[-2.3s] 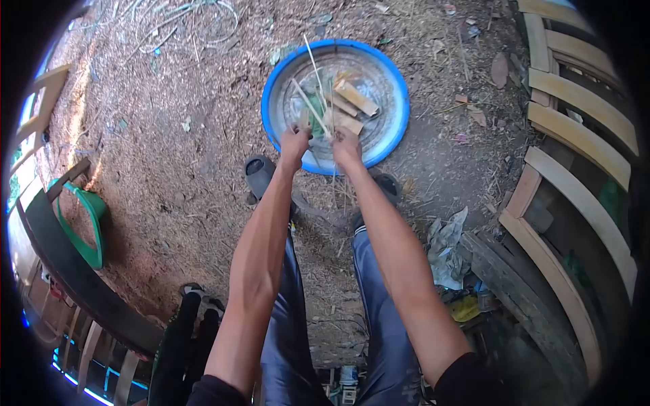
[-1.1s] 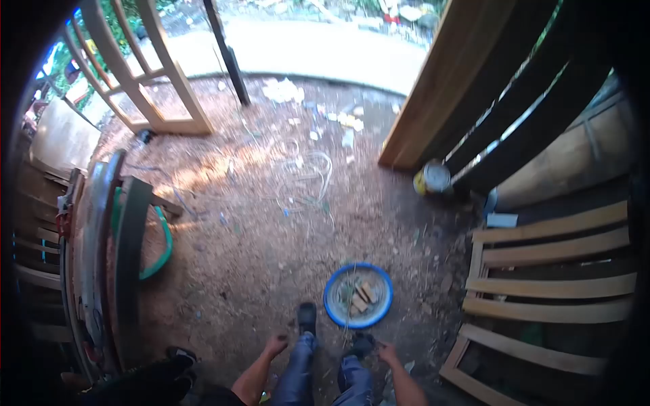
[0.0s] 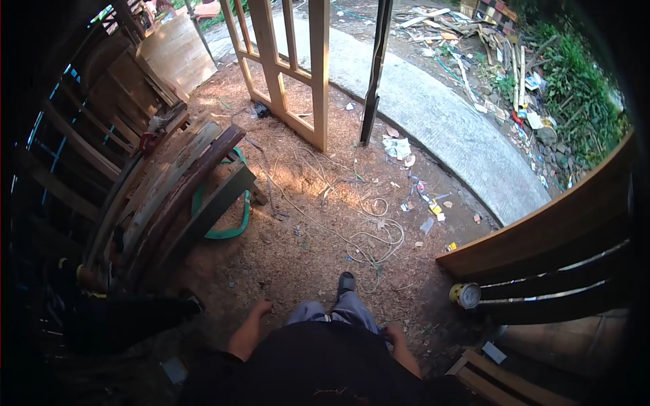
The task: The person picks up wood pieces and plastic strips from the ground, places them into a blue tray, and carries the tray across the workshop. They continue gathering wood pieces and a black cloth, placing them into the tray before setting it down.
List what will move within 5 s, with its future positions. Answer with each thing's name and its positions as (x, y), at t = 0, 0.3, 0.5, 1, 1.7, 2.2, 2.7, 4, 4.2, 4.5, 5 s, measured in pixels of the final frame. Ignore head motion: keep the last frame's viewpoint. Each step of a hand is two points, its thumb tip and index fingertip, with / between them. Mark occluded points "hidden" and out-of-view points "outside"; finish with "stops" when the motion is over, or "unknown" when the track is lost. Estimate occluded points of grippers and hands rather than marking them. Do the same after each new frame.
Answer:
small square wood piece: hidden hidden hidden hidden hidden (405, 143) (405, 143) (360, 186) (354, 190) (356, 190) (371, 183)
small wood chip: hidden hidden hidden hidden hidden hidden (395, 161) (375, 178) (371, 180) (376, 190) hidden
left hand: (275, 304)/(275, 302) (288, 258)/(289, 255) (282, 265)/(282, 264) (281, 209)/(282, 210) (335, 164)/(334, 166) (400, 144)/(398, 146) (393, 159)/(392, 161) (355, 202)/(355, 202) (351, 206)/(351, 206) (356, 203)/(355, 203) (366, 194)/(366, 191)
right hand: (384, 326)/(383, 325) (397, 253)/(397, 250) (385, 225)/(386, 221) (381, 194)/(382, 194) (442, 196)/(442, 198) (443, 166)/(442, 166) (412, 164)/(411, 165) (375, 180)/(376, 175) (372, 182)/(371, 179) (376, 191)/(377, 187) (376, 198)/(372, 197)

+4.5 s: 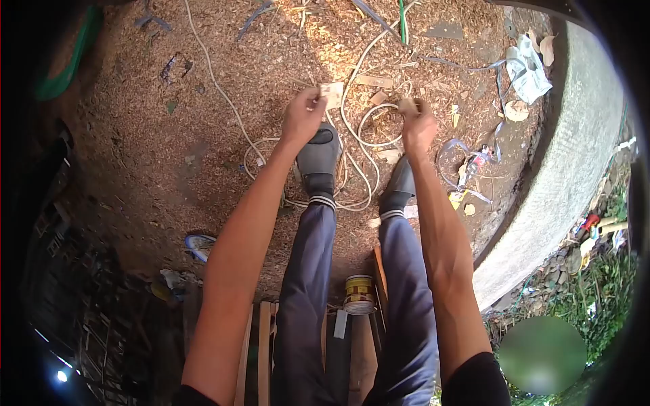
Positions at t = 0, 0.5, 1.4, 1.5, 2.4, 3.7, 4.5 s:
small square wood piece: (330, 95) (401, 96) (367, 124) (336, 165) outside (204, 314) (220, 273)
short flat wood slat: (375, 81) (403, 103) (447, 144) (460, 166) hidden hidden hidden
left hand: (322, 99)/(321, 93) (379, 86)/(387, 79) (352, 128)/(343, 114) (325, 160)/(321, 152) outside (202, 310)/(211, 305) (223, 275)/(228, 275)
right hand: (408, 105)/(420, 99) (390, 115)/(388, 102) (457, 157)/(461, 143) (467, 183)/(473, 164) unknown

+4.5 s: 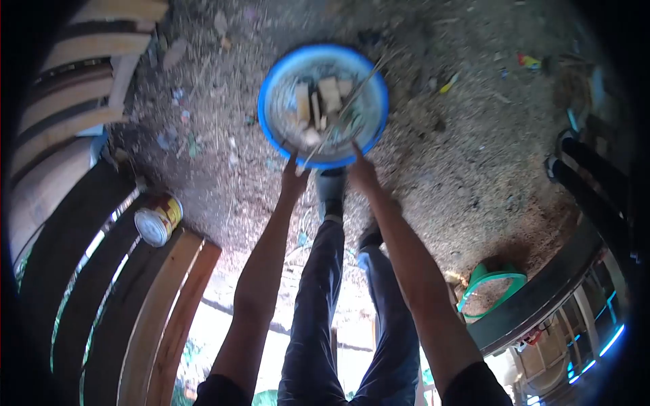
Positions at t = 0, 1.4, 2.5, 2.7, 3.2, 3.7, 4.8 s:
left hand: (310, 168)/(297, 149) (378, 380)/(375, 366) outside (456, 375)/(456, 371) (456, 380)/(457, 376) (460, 373)/(460, 370) (450, 335)/(450, 333)
right hand: (353, 169)/(354, 142) (309, 383)/(305, 381) (367, 398)/(367, 394) (370, 397)/(368, 393) (405, 392)/(405, 389) (424, 390)/(425, 387) (436, 338)/(436, 337)

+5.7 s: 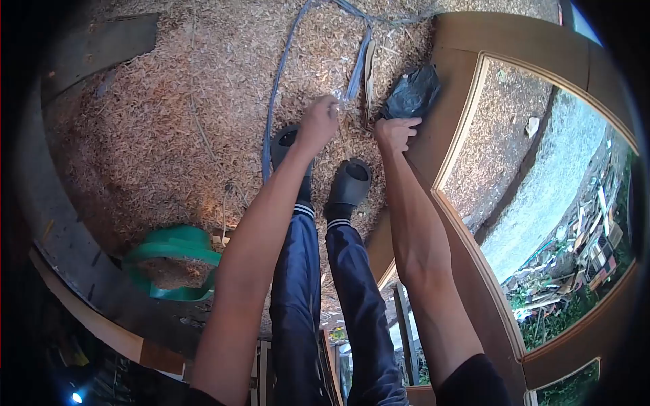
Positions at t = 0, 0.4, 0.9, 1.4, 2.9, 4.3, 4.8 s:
crumpled black plastic bag: (411, 93) (410, 92) (319, 73) (252, 87) hidden hidden hidden
narrow wooden stick: (369, 79) (375, 69) (283, 46) (124, 13) hidden hidden hidden
left hand: (335, 106)/(333, 99) (374, 104)/(369, 103) (319, 97)/(319, 99) (200, 135)/(208, 128) unknown
right hand: (391, 121)/(422, 119) (399, 126)/(409, 113) (342, 133)/(340, 101) unknown

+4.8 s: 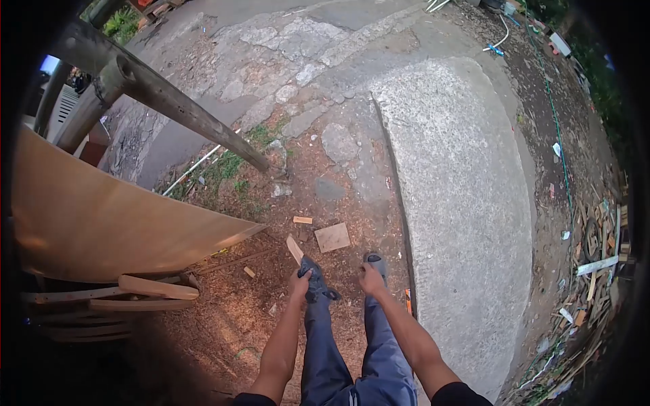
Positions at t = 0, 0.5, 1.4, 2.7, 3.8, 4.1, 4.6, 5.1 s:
crumpled black plastic bag: (315, 279) (323, 249) (323, 317) outside outside outside outside outside
narrow wooden stick: (295, 249) (310, 229) (295, 299) outside outside outside outside outside
square plywood board: (332, 238) (333, 237) (335, 296) outside outside outside outside outside
left hand: (312, 272)/(307, 270) (321, 245)/(316, 244) (317, 314)/(314, 309) outside outside outside outside outside
right hand: (362, 272)/(363, 265) (349, 242)/(355, 235) (345, 302)/(348, 280) outside outside outside outside outside

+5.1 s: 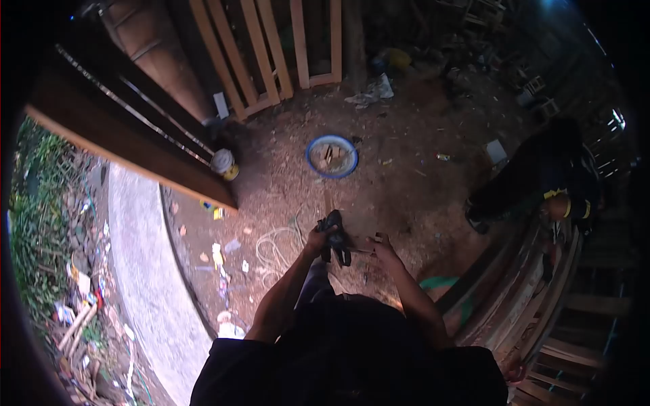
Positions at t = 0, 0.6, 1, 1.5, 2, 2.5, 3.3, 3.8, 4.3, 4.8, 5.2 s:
crumpled black plastic bag: (334, 235) (319, 140) (327, 148) (331, 150) (334, 166) hidden hidden hidden hidden hidden hidden
narrow wooden stick: (329, 201) (319, 121) (335, 137) (341, 144) hidden hidden hidden hidden hidden hidden hidden
square plywood board: (355, 247) (333, 147) (337, 158) (333, 167) (333, 167) hidden hidden hidden hidden hidden hidden
thin blue-gray plastic strip: hidden hidden hidden hidden hidden (296, 326) (297, 334) (311, 326) (320, 321) (335, 312) (348, 340)
long blue-gray plastic strap: (398, 367) (398, 367) (398, 367) (398, 367) (398, 367) (398, 367) (398, 367) (398, 367) (398, 367) (398, 367) (393, 354)
left hand: (336, 226)/(334, 225) (323, 133)/(320, 135) (332, 144)/(330, 144) (330, 147)/(332, 144) (324, 160)/(327, 160) (314, 267)/(318, 270) (297, 320)/(295, 325) (306, 307)/(305, 308) (363, 306)/(363, 309) (366, 309)/(367, 314) (378, 341)/(379, 345)
right hand: (367, 237)/(375, 232) (341, 144)/(345, 145) (341, 156)/(343, 157) (332, 165)/(338, 168) (292, 225)/(293, 229) (246, 268)/(246, 269) (267, 314)/(266, 312) (272, 324)/(268, 319) (277, 307)/(279, 313) (306, 323)/(307, 324) (334, 351)/(334, 351)

